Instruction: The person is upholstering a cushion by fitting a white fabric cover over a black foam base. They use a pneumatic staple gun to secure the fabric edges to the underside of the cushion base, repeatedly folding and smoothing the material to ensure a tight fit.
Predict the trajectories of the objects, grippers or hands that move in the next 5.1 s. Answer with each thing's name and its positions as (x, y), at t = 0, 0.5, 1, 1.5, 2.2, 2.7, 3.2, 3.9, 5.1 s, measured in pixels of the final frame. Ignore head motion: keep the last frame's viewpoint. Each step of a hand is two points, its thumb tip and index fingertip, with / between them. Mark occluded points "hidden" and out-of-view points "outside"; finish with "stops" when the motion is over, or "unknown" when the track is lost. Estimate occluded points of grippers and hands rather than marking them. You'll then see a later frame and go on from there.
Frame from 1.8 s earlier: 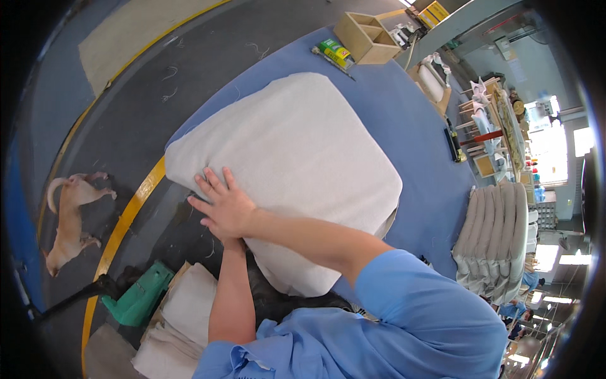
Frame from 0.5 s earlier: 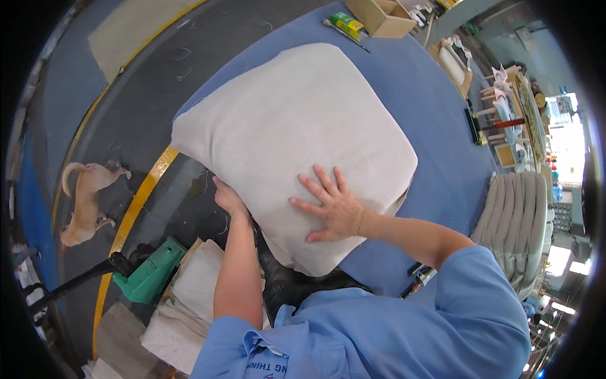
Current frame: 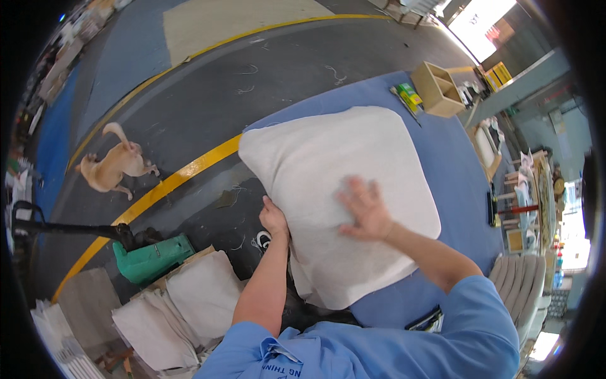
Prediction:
cushion with white fabric cover and black base: (341, 199) (345, 193) (339, 198) (341, 193) (351, 190) (352, 194) (361, 143) (393, 230) (389, 227)
left hand: (263, 194)/(275, 203) (263, 196)/(275, 201) (259, 200)/(277, 200) (278, 216)/(280, 216) (278, 216)/(290, 219) (277, 205)/(292, 206) (468, 38)/(411, 28) (422, 258)/(412, 258) (417, 258)/(410, 263)
right hand: (335, 239)/(329, 202) (263, 196)/(268, 155) (290, 246)/(281, 210) (288, 241)/(279, 204) (301, 261)/(300, 233) (414, 172)/(413, 179) (374, 169)/(347, 169) (426, 259)/(423, 249) (418, 323)/(418, 328)

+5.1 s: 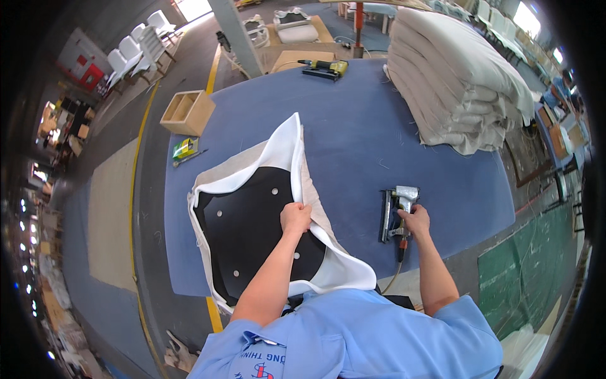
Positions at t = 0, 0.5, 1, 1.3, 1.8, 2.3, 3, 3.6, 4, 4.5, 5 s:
cushion with white fabric cover and black base: (260, 232) (258, 232) (262, 229) (260, 231) (260, 238) (259, 234) (186, 253) (212, 273) (206, 258) (190, 256) (187, 245)
silver pneumatic staple gun: (400, 210) (347, 197) (308, 205) (302, 208) (377, 208) stops
left hand: (311, 206)/(312, 216) (309, 207)/(312, 214) (314, 204)/(316, 212) (310, 201)/(313, 208) (221, 298)/(220, 299) (230, 295)/(238, 284) (152, 190)/(137, 163) (202, 231)/(180, 214) (188, 235)/(175, 238) (191, 241)/(180, 249) (201, 260)/(192, 271)
right hand: (405, 211)/(414, 209) (350, 206)/(341, 179) (335, 209)/(310, 195) (333, 207)/(309, 193) (380, 192)/(383, 190) (306, 211)/(313, 201) (235, 323)/(240, 331) (227, 171)/(214, 157) (238, 147)/(232, 133) (190, 192)/(201, 223) (174, 174)/(200, 206)

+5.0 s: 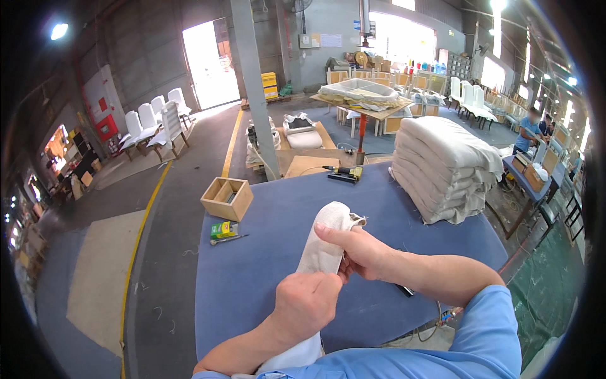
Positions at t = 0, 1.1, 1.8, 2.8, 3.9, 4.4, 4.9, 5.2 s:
cushion with white fabric cover and black base: (317, 280) (302, 280) (303, 257) (283, 244) (286, 245) (292, 255) (285, 278) (280, 299)
left hand: (331, 289)/(330, 294) (271, 163)/(296, 171) (259, 280)/(267, 205) (270, 236)/(263, 193) (284, 208)/(306, 221) (293, 266)/(268, 204) (284, 295)/(258, 244) (287, 275)/(271, 244)
right hand: (317, 225)/(320, 254) (290, 257)/(319, 286) (291, 322)/(289, 317) (273, 298)/(270, 290) (294, 294)/(290, 280) (286, 323)/(277, 308) (273, 321)/(271, 313) (271, 324)/(273, 318)

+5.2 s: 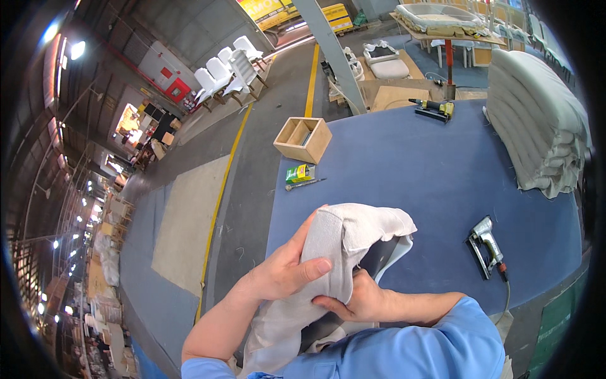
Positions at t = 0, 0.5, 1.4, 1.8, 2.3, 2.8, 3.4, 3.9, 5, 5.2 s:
cushion with white fabric cover and black base: (327, 280) (334, 296) (367, 307) (340, 305) (330, 301) (331, 302) (315, 305) (301, 305) (360, 268) (365, 263)
silver pneumatic staple gun: (484, 245) (484, 245) (481, 245) (476, 233) (390, 313) (374, 336) (475, 257) (488, 262) stops
left hand: (331, 262)/(327, 210) (335, 277)/(311, 231) (350, 346)/(320, 301) (335, 290)/(306, 249) (330, 264)/(310, 222) (331, 264)/(311, 224) (254, 314)/(244, 292) (240, 359)/(227, 339) (330, 281)/(311, 233) (349, 270)/(319, 241)
right hand: (314, 304)/(320, 295) (317, 302)/(330, 301) (480, 243)/(487, 231) (468, 243)/(469, 221) (385, 301)/(376, 248) (373, 299)/(364, 250) (469, 241)/(472, 240) (364, 265)/(356, 240) (390, 209)/(377, 207) (446, 213)/(421, 220)

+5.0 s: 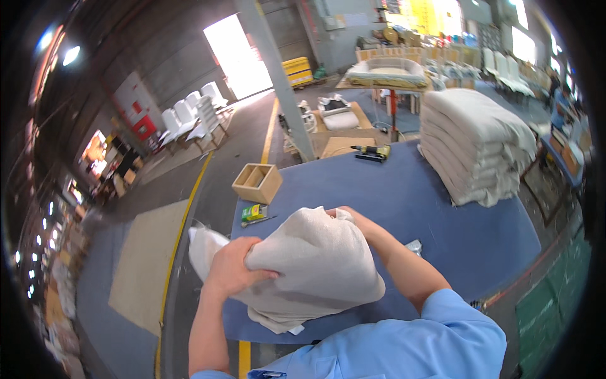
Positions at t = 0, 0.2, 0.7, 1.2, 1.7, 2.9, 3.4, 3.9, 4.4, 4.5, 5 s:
cushion with white fabric cover and black base: (301, 270) (305, 265) (320, 260) (320, 276) (333, 282) (382, 263) (358, 263) (334, 267) (340, 266) (326, 275) (348, 269)
left hand: (276, 277)/(261, 242) (290, 264)/(266, 245) (316, 248)/(298, 228) (316, 252)/(308, 255) (319, 273)/(315, 268) (375, 248)/(380, 235) (342, 231)/(366, 231) (324, 253)/(330, 264) (313, 249)/(322, 253) (310, 251)/(320, 255) (319, 254)/(334, 257)
right hand: (321, 223)/(312, 226) (370, 225)/(351, 235) (380, 205)/(369, 213) (360, 231)/(337, 193) (359, 265)/(360, 256) (325, 325)/(328, 310) (269, 312)/(277, 307) (288, 305)/(278, 292) (283, 323)/(280, 309) (384, 275)/(371, 262) (389, 277)/(404, 207)

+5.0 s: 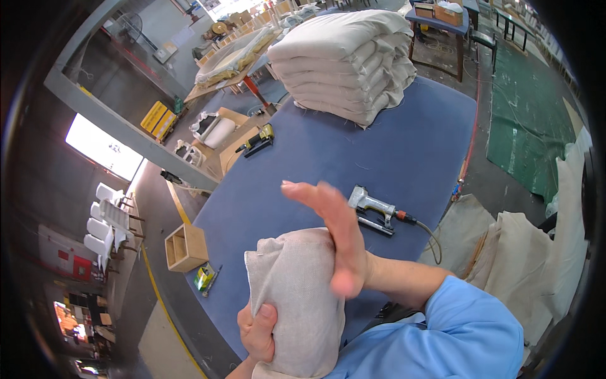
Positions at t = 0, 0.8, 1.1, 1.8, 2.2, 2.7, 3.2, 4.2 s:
cushion with white fabric cover and black base: (298, 303) (297, 315) (301, 310) (291, 301) (311, 335) (307, 305) (295, 301) (271, 310)
left hand: (262, 303)/(284, 287) (268, 309)/(280, 288) (271, 305)/(278, 284) (288, 311)/(303, 295) (303, 302)/(320, 296) (287, 306)/(293, 289) (264, 315)/(275, 308) (249, 288)/(255, 293)
right hand: (346, 291)/(302, 194) (351, 312)/(290, 260) (334, 215)/(280, 203) outside (301, 294)/(278, 276) (254, 205)/(248, 220) (313, 208)/(288, 224) (283, 209)/(269, 207)

